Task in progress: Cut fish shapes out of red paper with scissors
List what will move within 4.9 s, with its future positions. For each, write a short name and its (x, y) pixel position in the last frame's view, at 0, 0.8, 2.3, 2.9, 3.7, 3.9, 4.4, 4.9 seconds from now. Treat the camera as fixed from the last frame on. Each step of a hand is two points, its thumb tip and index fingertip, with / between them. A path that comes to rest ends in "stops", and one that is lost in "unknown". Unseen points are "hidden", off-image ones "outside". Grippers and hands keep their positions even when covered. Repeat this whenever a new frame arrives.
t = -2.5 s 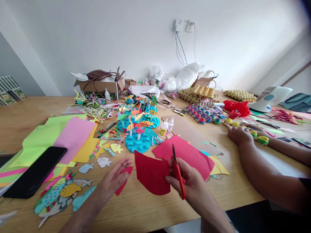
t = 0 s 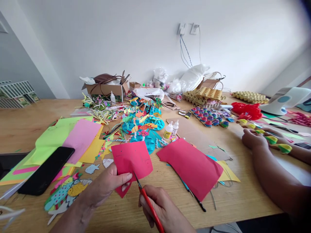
red-handled scissors: (148, 203) (147, 202) (148, 204) (146, 203) (147, 200) (146, 200) (146, 203) (165, 202)
red paper piece with fish outlines: (132, 161) (135, 164) (133, 170) (132, 171) (140, 170) (141, 171) (136, 172) (130, 173)
left hand: (135, 173)/(129, 182) (137, 178)/(130, 187) (135, 169)/(136, 168) (135, 170)/(137, 168) (139, 174)/(142, 172) (138, 175)/(141, 171) (134, 170)/(137, 164) (131, 174)/(135, 171)
right hand: (140, 196)/(144, 212) (140, 192)/(146, 211) (140, 192)/(134, 210) (138, 191)/(134, 210) (141, 191)/(138, 212) (142, 192)/(137, 210) (138, 197)/(137, 218) (161, 200)/(158, 220)

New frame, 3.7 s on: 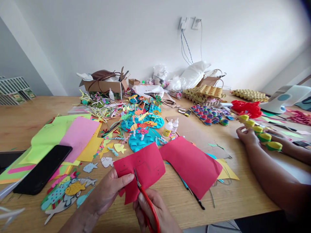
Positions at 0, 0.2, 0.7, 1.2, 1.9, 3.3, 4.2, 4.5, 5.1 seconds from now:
red-handled scissors: (145, 199) (145, 200) (145, 203) (164, 202) (146, 197) (142, 197) (141, 194) (143, 194) (144, 191)
red paper piece with fish outlines: (138, 170) (139, 170) (134, 171) (128, 172) (132, 173) (134, 174) (138, 176) (139, 179) (142, 183)
left hand: (138, 173)/(141, 171) (137, 174)/(139, 170) (132, 170)/(135, 163) (129, 173)/(133, 170) (129, 171)/(134, 164) (130, 171)/(130, 167) (136, 175)/(137, 175) (139, 180)/(140, 181) (142, 184)/(148, 185)
right hand: (140, 191)/(136, 211) (140, 192)/(135, 209) (137, 197)/(135, 217) (160, 201)/(157, 220) (139, 193)/(138, 209) (134, 187)/(132, 206) (135, 186)/(136, 203) (135, 185)/(135, 202) (136, 183)/(137, 199)

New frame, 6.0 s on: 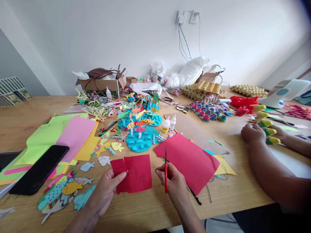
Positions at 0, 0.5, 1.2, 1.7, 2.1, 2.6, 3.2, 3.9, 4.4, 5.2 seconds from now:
red-handled scissors: (166, 172) (157, 175) (174, 170) (158, 165) (158, 197) (144, 199) (144, 197) stops
red paper piece with fish outlines: (132, 173) (135, 176) (153, 172) (138, 168) (122, 153) (127, 155) (127, 155) (129, 159) (130, 162) (131, 164)
narrow red paper offcut: hidden hidden (123, 176) (120, 181) (117, 187) stops
left hand: (130, 172)/(133, 165) (132, 173)/(135, 168) (126, 173)/(128, 162) (138, 172)/(142, 163) (125, 157)/(126, 150) (128, 160)/(130, 150) (129, 160)/(129, 153) (131, 164)/(133, 158) (133, 167)/(135, 161) (134, 168)/(136, 165)
right hand: (152, 172)/(158, 173) (148, 178)/(150, 177) (161, 173)/(166, 175) (149, 168)/(150, 168) (149, 191)/(156, 204) (138, 194)/(145, 206) (137, 190)/(142, 205) (135, 187)/(140, 204) (134, 187)/(140, 205) (137, 185)/(138, 204)

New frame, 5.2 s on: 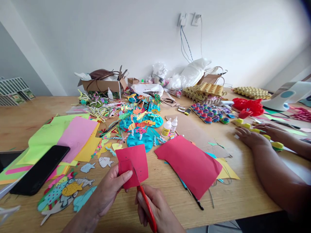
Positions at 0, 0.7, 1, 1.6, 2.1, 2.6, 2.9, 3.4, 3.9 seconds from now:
red-handled scissors: (144, 198) (145, 198) (145, 198) (146, 199) (146, 200) (146, 204) (151, 203) (147, 201) (148, 203)
red paper piece with fish outlines: (132, 166) (133, 166) (132, 167) (133, 169) (132, 170) (129, 168) (130, 170) (131, 173) (129, 170)
left hand: (135, 170)/(137, 167) (135, 171)/(136, 170) (133, 168)/(135, 161) (135, 170)/(137, 164) (135, 171)/(137, 166) (130, 167)/(131, 162) (131, 168)/(133, 162) (133, 169)/(136, 165) (131, 168)/(133, 163)
right hand: (138, 188)/(138, 208) (141, 189)/(139, 208) (139, 190)/(138, 208) (139, 190)/(138, 208) (139, 189)/(141, 208) (137, 202)/(147, 223) (142, 200)/(146, 220) (139, 194)/(144, 212) (139, 198)/(146, 215)

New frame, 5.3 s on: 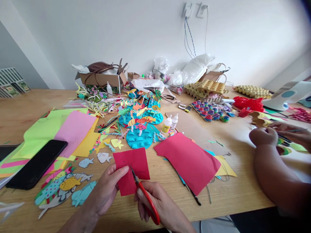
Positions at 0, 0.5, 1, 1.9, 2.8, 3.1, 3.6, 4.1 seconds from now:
red-handled scissors: (144, 194) (144, 193) (143, 194) (143, 193) (144, 192) (145, 189) (158, 172) (154, 174)
red paper piece with fish outlines: (131, 170) (131, 171) (130, 171) (132, 173) (135, 181) (137, 183) (126, 178) (129, 176)
left hand: (133, 167)/(133, 168) (133, 167)/(134, 170) (131, 167)/(131, 169) (135, 171)/(136, 173) (140, 178)/(146, 181) (143, 180)/(148, 180) (132, 171)/(133, 170) (135, 170)/(135, 169)
right hand: (137, 186)/(138, 204) (137, 186)/(136, 204) (136, 186)/(135, 205) (135, 185)/(136, 204) (137, 183)/(137, 202) (138, 182)/(137, 197) (148, 173)/(153, 175) (149, 183)/(147, 175)

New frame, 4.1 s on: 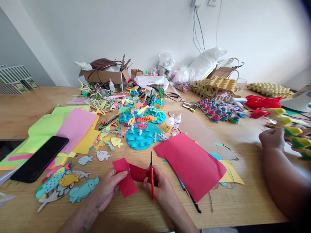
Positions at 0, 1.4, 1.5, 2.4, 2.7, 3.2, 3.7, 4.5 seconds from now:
red-handled scissors: (152, 177) (160, 165) (159, 163) (118, 140) (125, 158) (124, 174) (128, 174) (130, 177)
red paper piece with fish outlines: (125, 177) (140, 156) (138, 154) (91, 142) (91, 142) (101, 143) (109, 146) (111, 150)
red paper offcut: (138, 173) (120, 178) stops
left hand: (131, 171)/(132, 170) (144, 158)/(142, 158) (142, 157)/(140, 161) (106, 150)/(101, 161) (107, 146)/(105, 155) (117, 143)/(117, 152) (123, 145)/(125, 153) (124, 150)/(126, 156)
right hand: (146, 185)/(145, 177) (151, 172)/(154, 167) (150, 170)/(153, 165) (105, 150)/(112, 145) (114, 154)/(118, 159) (117, 169)/(120, 177) (121, 165)/(123, 176) (124, 167)/(123, 180)

